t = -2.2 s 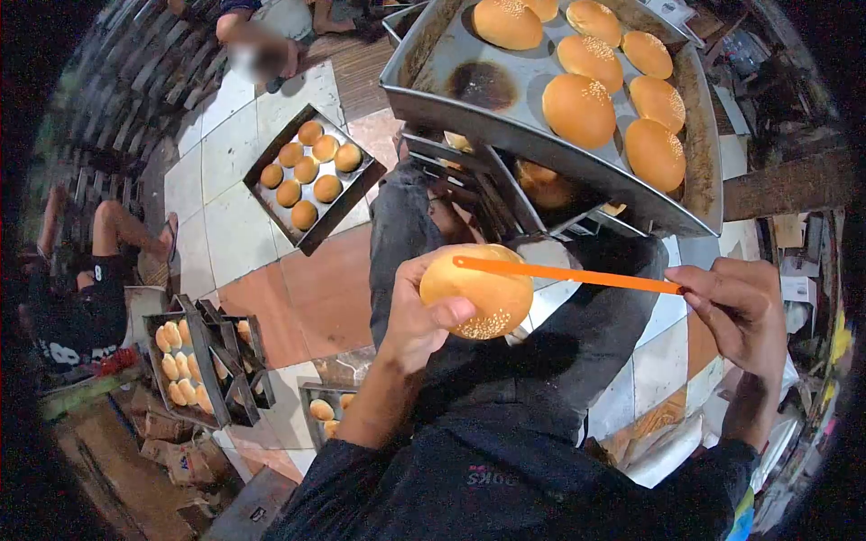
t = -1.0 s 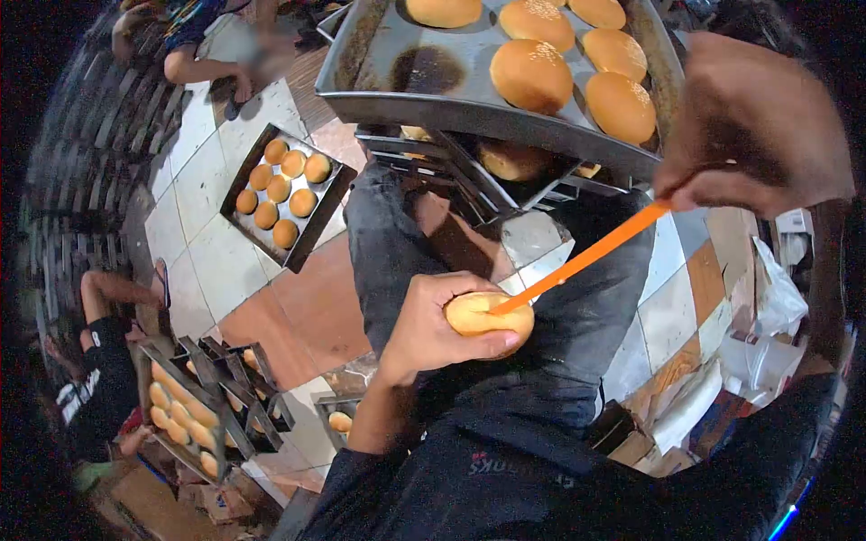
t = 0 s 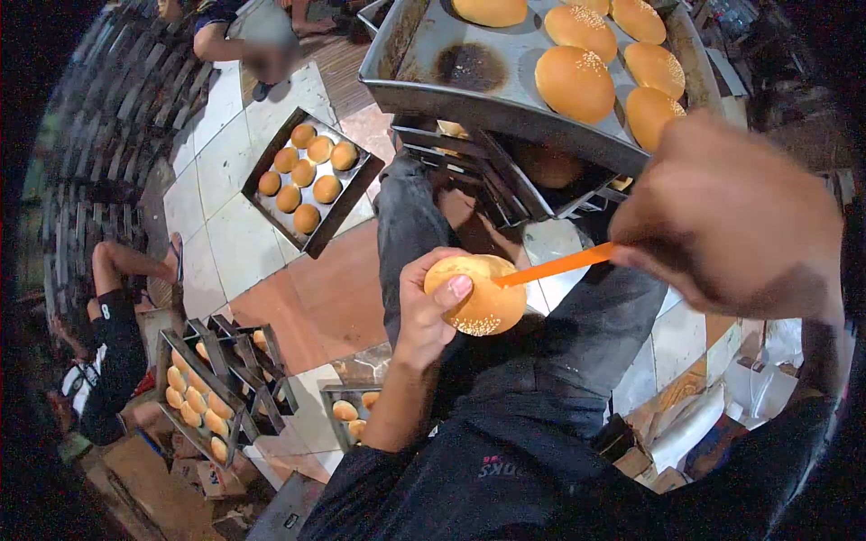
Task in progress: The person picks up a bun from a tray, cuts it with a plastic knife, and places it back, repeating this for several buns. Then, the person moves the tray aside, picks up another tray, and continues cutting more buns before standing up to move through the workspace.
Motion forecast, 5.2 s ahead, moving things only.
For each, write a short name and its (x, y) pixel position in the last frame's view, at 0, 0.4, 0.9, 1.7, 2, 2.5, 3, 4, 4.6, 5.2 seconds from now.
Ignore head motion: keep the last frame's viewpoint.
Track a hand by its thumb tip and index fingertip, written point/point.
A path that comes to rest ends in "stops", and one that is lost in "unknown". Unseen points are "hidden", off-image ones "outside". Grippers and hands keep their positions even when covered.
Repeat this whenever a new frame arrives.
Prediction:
orange plastic knife: (558, 266) (542, 260) (515, 260) (464, 272) (453, 277) (538, 260) (749, 191) (730, 171) (522, 236) (458, 140)
sesame bun: (476, 293) (450, 279) (431, 257) (366, 241) (350, 240) (293, 177) (488, 66) stops
sesame bun: (574, 84) (574, 84) (574, 84) (574, 84) (574, 84) (574, 84) (574, 84) outside (363, 254) (419, 266)
left hand: (464, 282)/(468, 259) (416, 257)/(438, 241) (380, 238)/(406, 220) (320, 231)/(338, 206) (303, 234)/(325, 206) (228, 161)/(274, 116) (546, 39)/(517, 27) outside (302, 246)/(337, 215) (350, 299)/(376, 244)
right hand: (647, 231)/(659, 224) (636, 240)/(646, 232) (617, 262)/(635, 256) (552, 298)/(571, 293) (537, 305)/(552, 297) (647, 305)/(647, 290) (752, 273)/(739, 272) (728, 271)/(712, 268) (629, 289)/(629, 278) (454, 301)/(476, 243)

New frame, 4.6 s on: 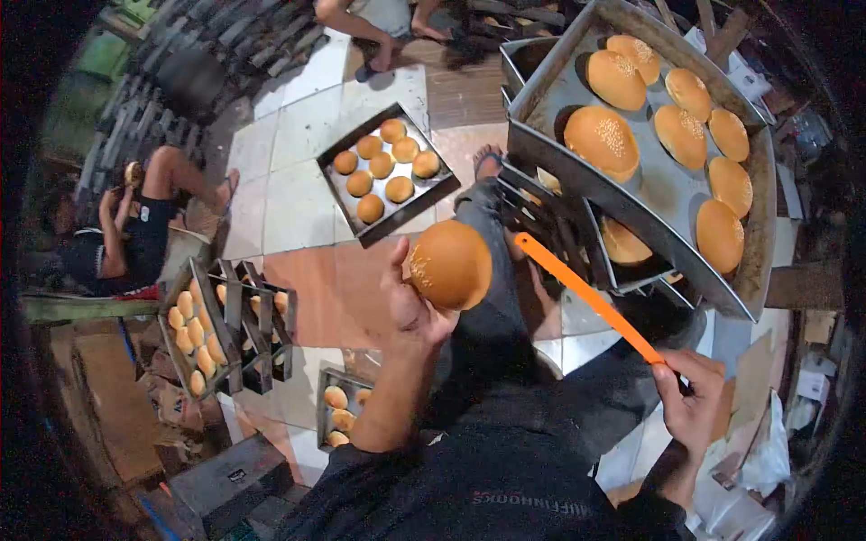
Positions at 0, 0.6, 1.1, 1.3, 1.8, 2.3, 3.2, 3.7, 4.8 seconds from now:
orange plastic knife: (590, 298) (575, 204) (571, 225) (564, 303) (581, 317) (595, 321) (605, 324) (591, 315) (583, 308)
sesame bun: (449, 265) (501, 294) (513, 332) (504, 311) (502, 317) (501, 329) (525, 336) (505, 309) (506, 292)
left hand: (398, 237)/(442, 223) (435, 301)/(467, 262) (479, 287)/(529, 296) (454, 273)/(500, 266) (492, 311)/(505, 274) (517, 339)/(517, 297) (535, 339)/(533, 304) (491, 289)/(495, 268) (463, 257)/(497, 253)
right hand: (659, 365)/(661, 356) (526, 332)/(558, 291) (621, 330)/(618, 309) (654, 351)/(649, 338) (681, 346)/(677, 337) (705, 338)/(707, 328) (679, 318)/(693, 314) (674, 325)/(685, 319) (648, 329)/(661, 329)

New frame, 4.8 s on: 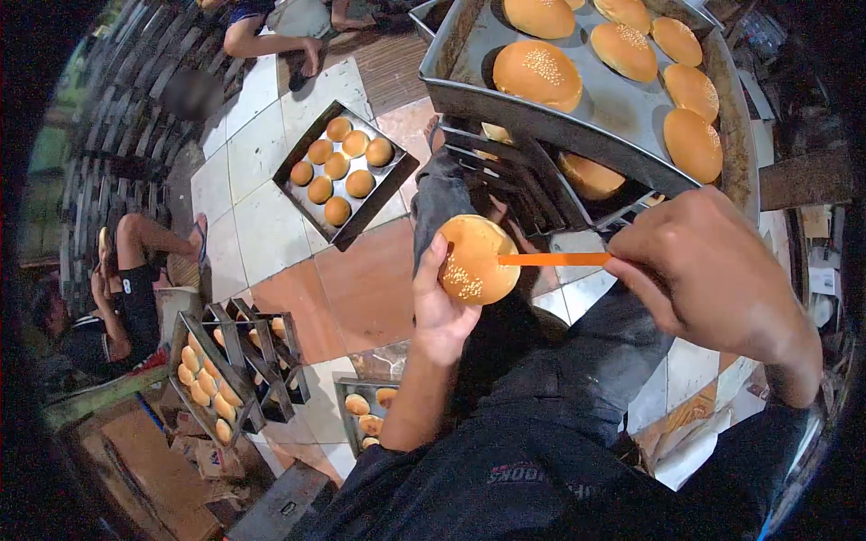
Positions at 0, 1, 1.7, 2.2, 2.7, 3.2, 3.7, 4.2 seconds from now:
orange plastic knife: (552, 258) (498, 270) (708, 184) (806, 255) (786, 234) (794, 203) (610, 137) (527, 174)
sesame bun: (476, 260) (407, 232) (402, 122) (627, 115) stops
sesame bun: (624, 51) (624, 51) (624, 51) (624, 51) (633, 61) outside (338, 249) (409, 262)
left hand: (419, 236)/(456, 221) (362, 219)/(381, 196) (360, 93)/(388, 66) (683, 94)/(637, 43) (675, 84)/(624, 36) outside (294, 262)/(307, 233) (351, 259)/(373, 234)
right hand: (634, 266)/(650, 261) (570, 300)/(583, 297) (750, 290)/(743, 285) (782, 315)/(771, 309) (766, 297)/(753, 291) (769, 287)/(756, 280) (666, 267)/(652, 260) (552, 285)/(552, 275)

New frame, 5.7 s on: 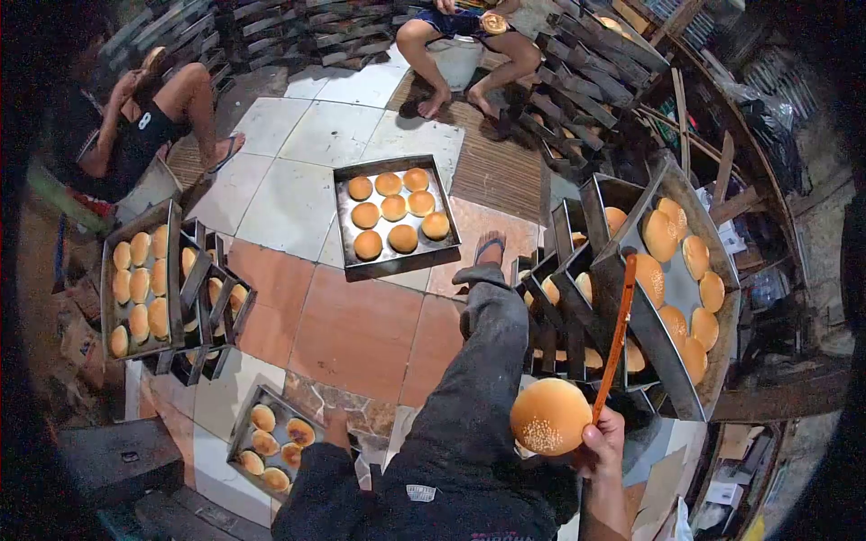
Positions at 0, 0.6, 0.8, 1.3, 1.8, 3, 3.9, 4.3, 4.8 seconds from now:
orange plastic knife: (617, 338) (636, 331) (647, 331) (638, 316) (657, 330) (635, 326) (612, 335) (601, 336) (596, 340)
sesame bun: (551, 417) (580, 415) (590, 418) (580, 409) (595, 416) (567, 410) (553, 401) (547, 401) (543, 405)
metal tray of browned buns: (277, 444) (277, 444) (287, 451) (326, 378) (345, 358) stops
small browned bun: hidden hidden hidden hidden hidden (341, 324) (358, 304) (357, 302) (348, 303)
left hand: (346, 406)/(335, 400) (324, 413)/(319, 414) (331, 419)/(332, 422) (384, 351)/(376, 345) (319, 375)/(318, 382) (332, 303)/(324, 307) (368, 303)/(352, 290) (371, 303)/(358, 296) (343, 298)/(340, 300)
right hand: (588, 423)/(573, 408) (604, 431)/(598, 410) (611, 433)/(613, 408) (602, 422)/(602, 401) (619, 422)/(616, 408) (594, 410)/(594, 391) (589, 397)/(577, 393) (583, 394)/(573, 394) (578, 403)/(572, 396)

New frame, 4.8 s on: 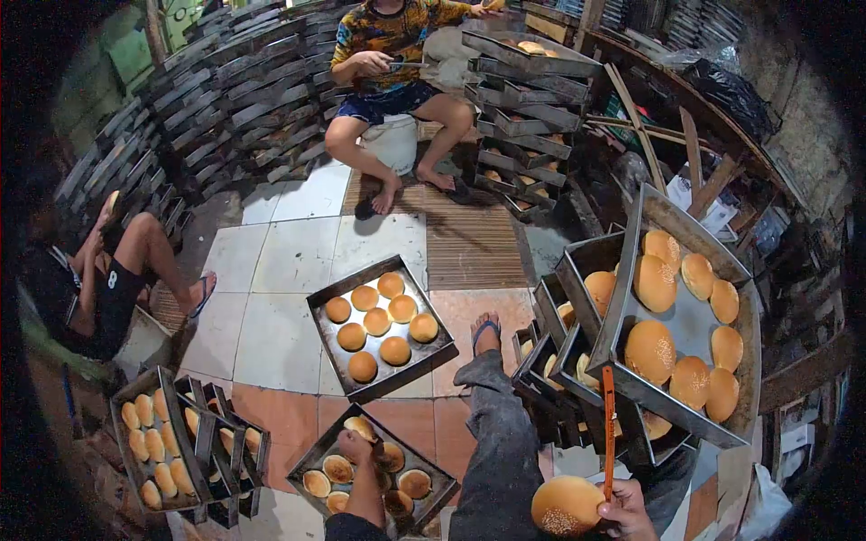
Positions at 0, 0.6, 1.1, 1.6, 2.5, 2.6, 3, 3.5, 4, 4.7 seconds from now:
orange plastic knife: (609, 433) (624, 446) (643, 456) (649, 445) (652, 434) (653, 437) (662, 433) (668, 422) (640, 439) (602, 464)
sesame bun: (568, 506) (577, 520) (594, 525) (595, 520) (594, 511) (597, 512) (598, 516) (611, 507) (583, 521) outside
small browned bun: (359, 430) (373, 419) (429, 427) (438, 419) (392, 49) (396, 51) hidden hidden hidden hidden
small browned bun: (364, 531) (364, 531) (364, 531) (364, 531) (364, 531) (364, 531) (364, 531) (366, 521) (366, 519) (344, 481)
left hand: (352, 427)/(350, 429) (354, 417)/(364, 405) (410, 425)/(423, 414) (417, 412)/(433, 400) (359, 216)/(371, 210) (372, 282)/(372, 278) (384, 522)/(381, 518) (364, 522)/(362, 522) (353, 521)/(356, 512) (309, 478)/(328, 460)
right hand: (600, 504)/(595, 492) (613, 516)/(600, 508) (628, 524)/(611, 512) (627, 517)/(610, 508) (632, 510)/(615, 501) (634, 507)/(617, 500) (629, 519)/(624, 489) (626, 524)/(626, 496) (604, 528)/(603, 501) (594, 540)/(581, 530)

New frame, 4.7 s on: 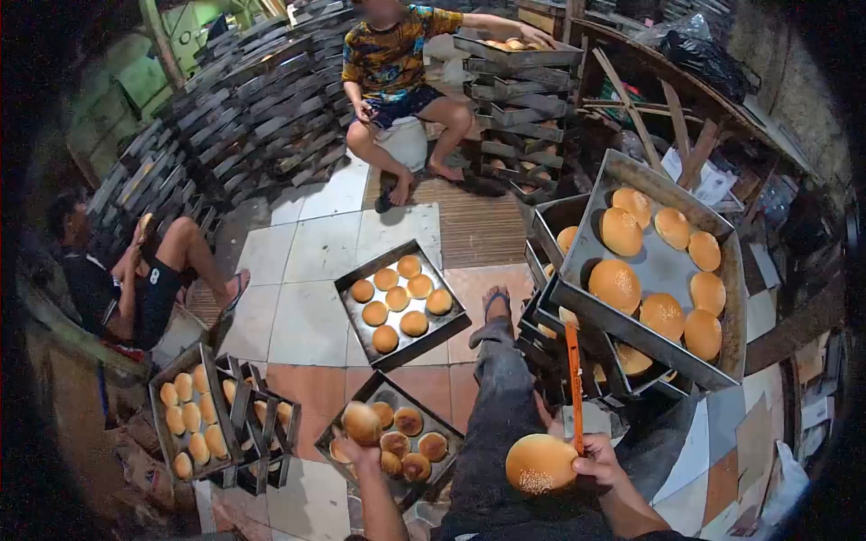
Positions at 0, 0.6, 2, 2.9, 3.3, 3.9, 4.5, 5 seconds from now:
orange plastic knife: (575, 385) (604, 389) (659, 374) (644, 403) (646, 412) (668, 412) (664, 390) (628, 396)
sesame bun: (541, 464) (571, 454) (605, 432) (596, 412) (597, 417) (599, 443) (572, 416) (552, 399)
small browned bun: (361, 423) (431, 276) hidden hidden hidden hidden hidden hidden
left hand: (332, 422)/(349, 406) (404, 276)/(421, 260) (569, 414)/(600, 405) (567, 383)/(589, 378) (577, 397)/(587, 393) (602, 422)/(599, 428) (544, 386)/(562, 390) (516, 377)/(535, 366)
right hand: (572, 463)/(563, 455) (598, 451)/(590, 445) (643, 429)/(631, 427) (704, 417)/(700, 413) (713, 411)/(711, 407) (716, 391)/(718, 390) (701, 368)/(710, 372) (679, 392)/(684, 390)

